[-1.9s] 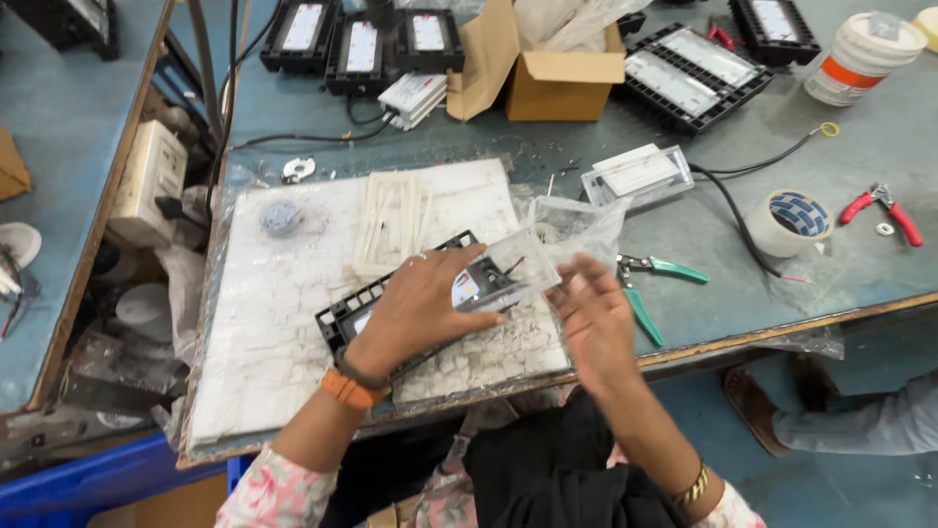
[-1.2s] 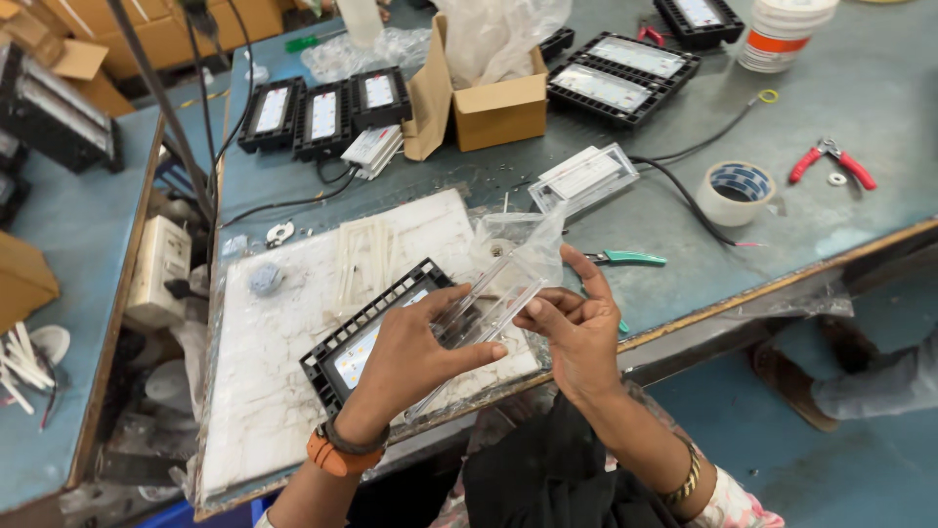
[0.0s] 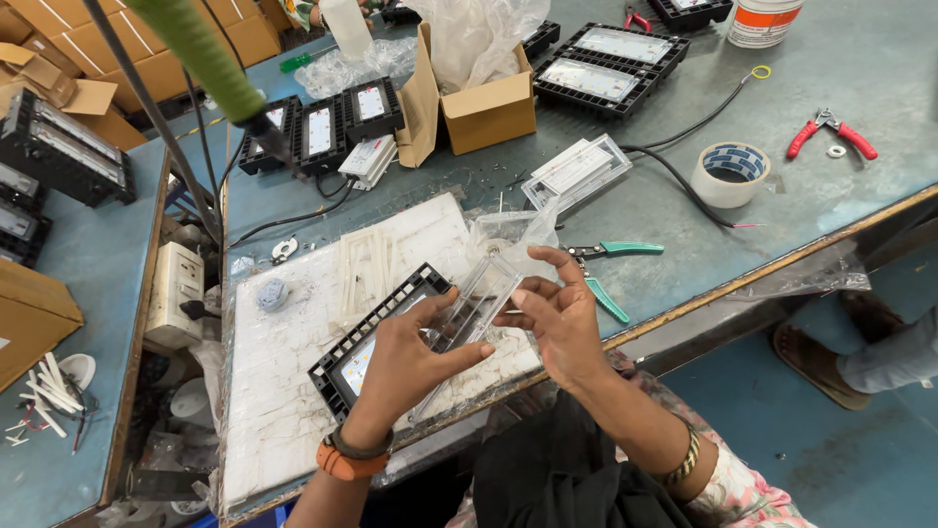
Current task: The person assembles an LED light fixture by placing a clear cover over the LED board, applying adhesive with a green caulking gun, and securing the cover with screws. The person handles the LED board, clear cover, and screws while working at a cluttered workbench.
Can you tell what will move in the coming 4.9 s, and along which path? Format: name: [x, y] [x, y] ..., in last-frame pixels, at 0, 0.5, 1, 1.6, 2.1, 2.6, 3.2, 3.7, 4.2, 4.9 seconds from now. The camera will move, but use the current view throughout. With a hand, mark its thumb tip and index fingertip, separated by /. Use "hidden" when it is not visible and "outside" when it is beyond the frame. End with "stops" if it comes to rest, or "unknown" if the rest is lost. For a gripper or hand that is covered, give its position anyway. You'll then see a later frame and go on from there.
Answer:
clear plastic cover: [466, 326] [465, 329] [471, 328] [460, 327] [457, 318] [457, 312] [471, 317] [486, 330] [587, 315] [567, 281]
left hand: [486, 355]/[453, 294] [488, 356]/[454, 298] [489, 359]/[459, 305] [477, 347]/[446, 295] [485, 347]/[438, 296] [479, 342]/[434, 291] [488, 350]/[444, 299] [497, 362]/[456, 313] [599, 352]/[557, 290] [605, 292]/[569, 232]
right hand: [520, 296]/[531, 250] [523, 295]/[529, 252] [528, 288]/[521, 275] [525, 305]/[520, 304] [507, 338]/[492, 327] [507, 350]/[485, 328] [511, 355]/[495, 339] [525, 381]/[508, 357] [598, 373]/[598, 357] [611, 363]/[603, 350]

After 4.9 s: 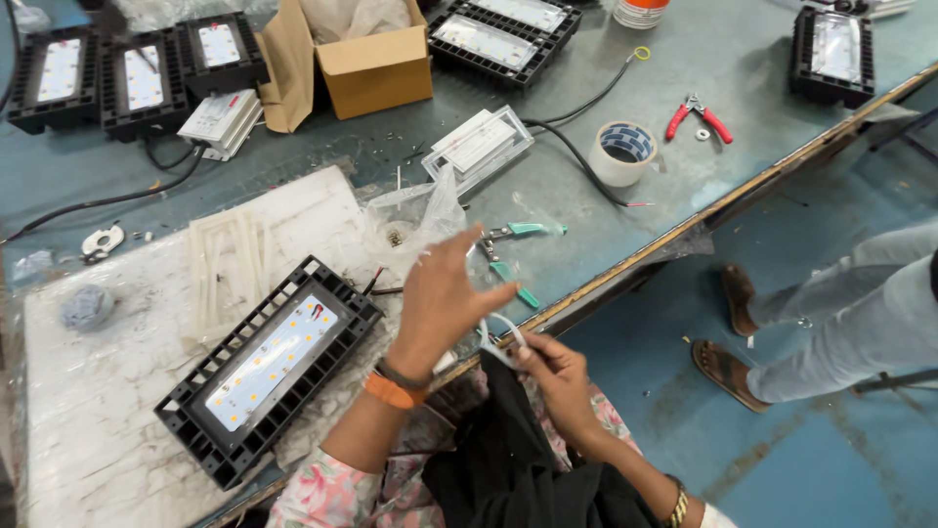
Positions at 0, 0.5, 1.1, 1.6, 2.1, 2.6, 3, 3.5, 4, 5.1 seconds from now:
clear plastic cover: [478, 276] [362, 177] [260, 232] [460, 341] [488, 358] [484, 358] [477, 376] [432, 457] [414, 458] [303, 448]
white rubber gasket: [495, 331] [411, 301] [403, 259] [397, 228] stops
left hand: [517, 286]/[478, 222] [377, 208]/[348, 186] [274, 272]/[246, 241] [473, 387]/[425, 324] [508, 408]/[458, 343] [502, 405]/[445, 344] [495, 419]/[437, 349] [410, 429]/[423, 408] [406, 445]/[411, 416] [272, 429]/[284, 401]
right hand: [519, 351]/[511, 337] [487, 332]/[470, 328] [382, 203]/[351, 188] [506, 354]/[492, 341] [528, 363]/[518, 359] [521, 360]/[507, 353] [514, 362]/[502, 357] [457, 402]/[446, 400] [437, 405]/[426, 405] [259, 42]/[208, 79]

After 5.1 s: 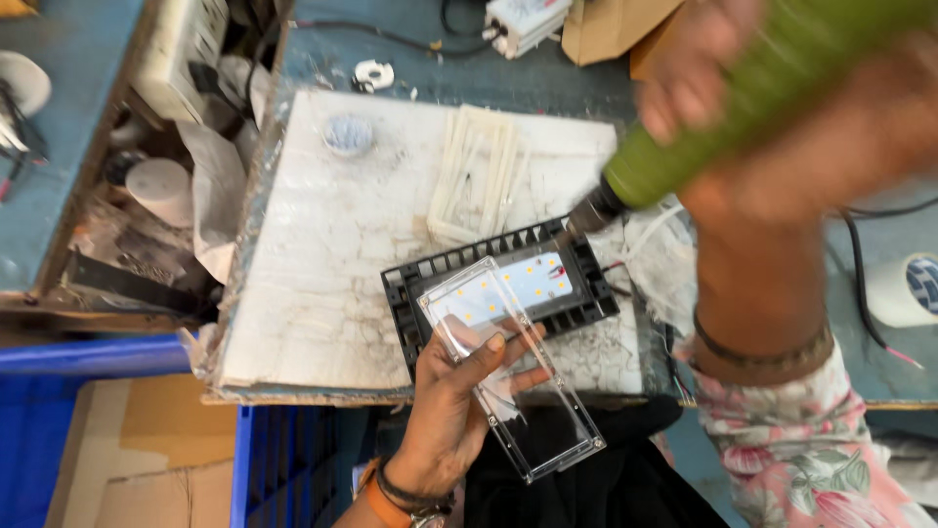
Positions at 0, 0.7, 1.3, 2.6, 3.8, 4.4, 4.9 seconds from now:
clear plastic cover: [510, 370] [529, 405] [530, 415] [532, 413] [567, 419] [582, 431] [480, 310]
green electric screwdriver: [762, 81] [882, 283] outside outside hidden hidden hidden
left hand: [496, 338]/[501, 313] [516, 370]/[514, 355] [517, 374]/[513, 368] [525, 373]/[521, 331] [559, 384]/[552, 350] [578, 401]/[573, 375] [462, 259]/[464, 244]
right hand: outside outside/[753, 183] outside/[675, 261] outside/[640, 220] [596, 381]/[597, 317] [635, 245]/[651, 188] [594, 206]/[593, 179]

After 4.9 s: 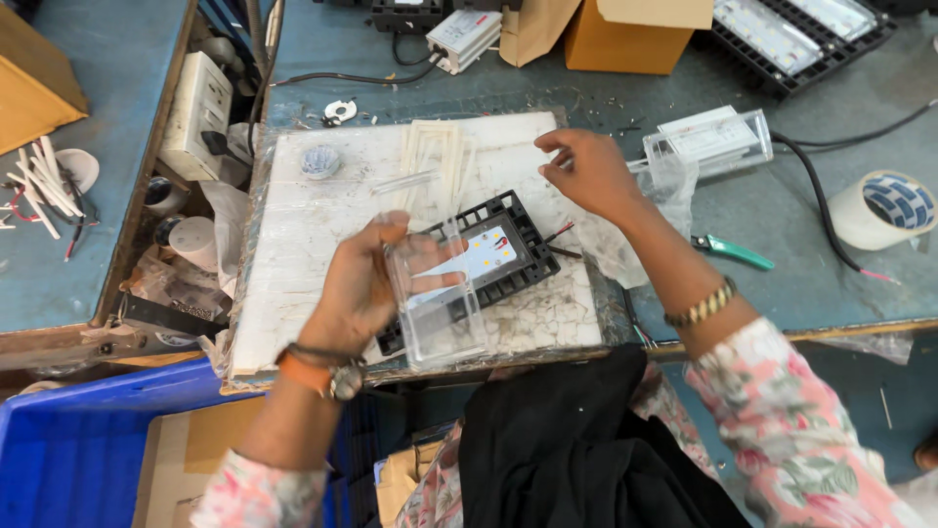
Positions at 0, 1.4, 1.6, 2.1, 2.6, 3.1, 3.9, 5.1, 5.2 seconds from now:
clear plastic cover: [431, 271] [433, 314] [428, 308] [444, 251] [473, 248] [466, 229] [426, 136] [493, 223] [519, 245]
white rubber gasket: hidden hidden hidden [654, 210] [606, 233] [599, 225] [572, 245] [563, 285] [544, 299]
left hand: [405, 225]/[410, 215] [426, 369]/[389, 296] [427, 365]/[392, 289] [450, 259]/[448, 213] [443, 243]/[475, 209] [431, 216]/[468, 196] [397, 127]/[416, 122] [442, 200]/[470, 182] [478, 238]/[504, 216]
right hand: [541, 173]/[538, 148] [585, 205]/[578, 189] [578, 212]/[574, 207] [697, 128]/[698, 118] [621, 196]/[618, 181] [615, 199]/[614, 182] [606, 188]/[609, 180] [614, 211]/[608, 192] [595, 211]/[587, 196]

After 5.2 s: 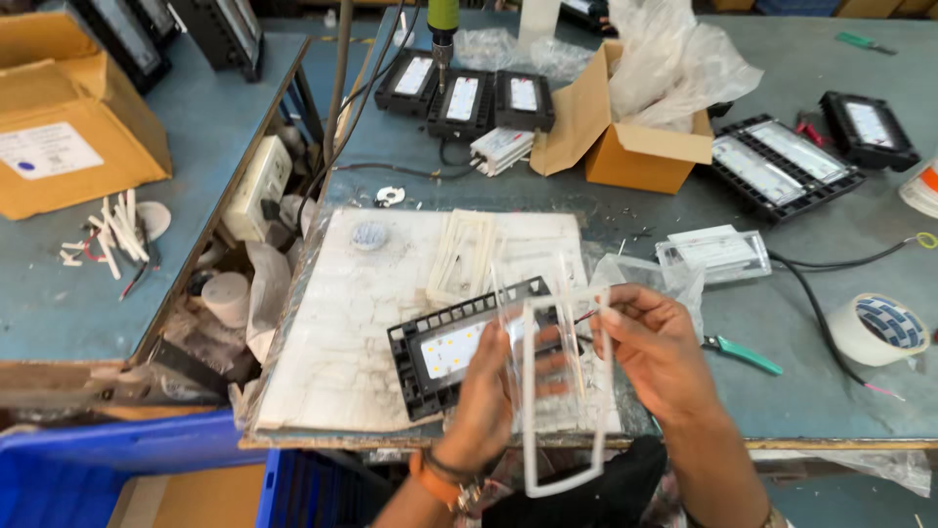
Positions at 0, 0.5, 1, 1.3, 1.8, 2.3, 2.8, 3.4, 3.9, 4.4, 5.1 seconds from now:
clear plastic cover: [538, 337] [563, 379] [561, 376] [570, 377] [569, 380] [571, 385] [575, 391] [578, 414] [577, 407] [573, 398] [574, 397]
white rubber gasket: [566, 390] [562, 382] [563, 391] [570, 380] [569, 382] [570, 387] [575, 393] [578, 415] [577, 407] [573, 398] [574, 397]
left hand: [501, 327]/[524, 309] [526, 370]/[543, 345] [521, 366]/[540, 346] [527, 366]/[552, 350] [541, 376]/[553, 354] [542, 380]/[553, 357] [547, 387]/[556, 364] [542, 379]/[566, 368] [550, 381]/[565, 362] [550, 388]/[557, 356] [557, 412]/[552, 368]
right hand: [611, 314]/[603, 300] [587, 319]/[595, 295] [583, 342]/[586, 313] [589, 323]/[595, 297] [588, 320]/[594, 291] [591, 322]/[595, 295] [601, 317]/[603, 294] [600, 328]/[595, 320] [602, 358]/[599, 332] [603, 380]/[597, 354] [617, 415]/[606, 386]

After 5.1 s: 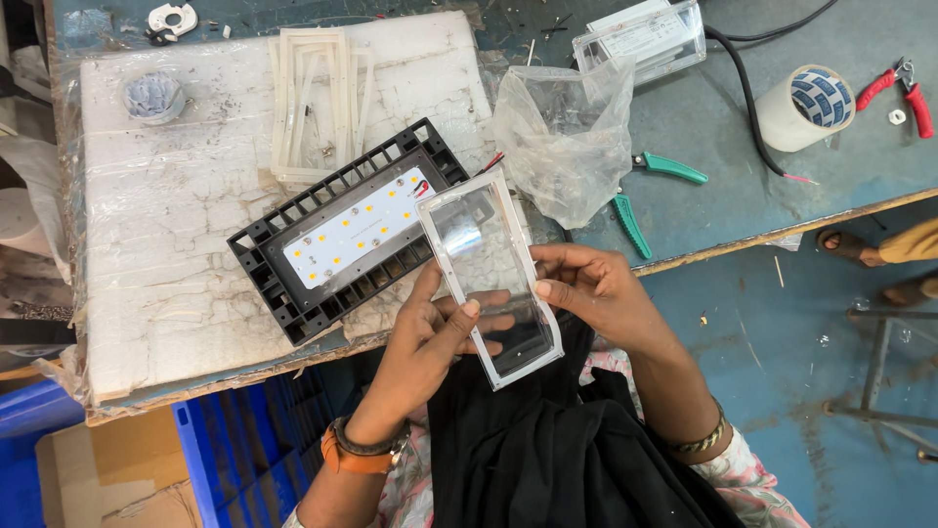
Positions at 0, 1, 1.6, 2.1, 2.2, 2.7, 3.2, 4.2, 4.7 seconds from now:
clear plastic cover: [491, 279] [493, 280] [503, 292] [518, 302] [516, 302] [525, 312] [510, 272] [485, 259] [481, 260]
white rubber gasket: [491, 279] [493, 280] [503, 292] [518, 302] [516, 302] [525, 312] [510, 272] [485, 259] [481, 260]
left hand: [473, 305]/[462, 250] [474, 306]/[459, 247] [486, 317]/[475, 255] [501, 331]/[491, 266] [502, 330]/[493, 268] [505, 333]/[498, 271] [498, 304]/[483, 245] [478, 289]/[452, 237] [474, 290]/[449, 233]
right hand: [541, 287]/[526, 254] [552, 315]/[540, 290] [555, 318]/[548, 298] [551, 272]/[542, 249] [552, 271]/[545, 252] [552, 257]/[546, 250] [555, 282]/[548, 258] [566, 305]/[571, 308] [561, 304]/[567, 309]

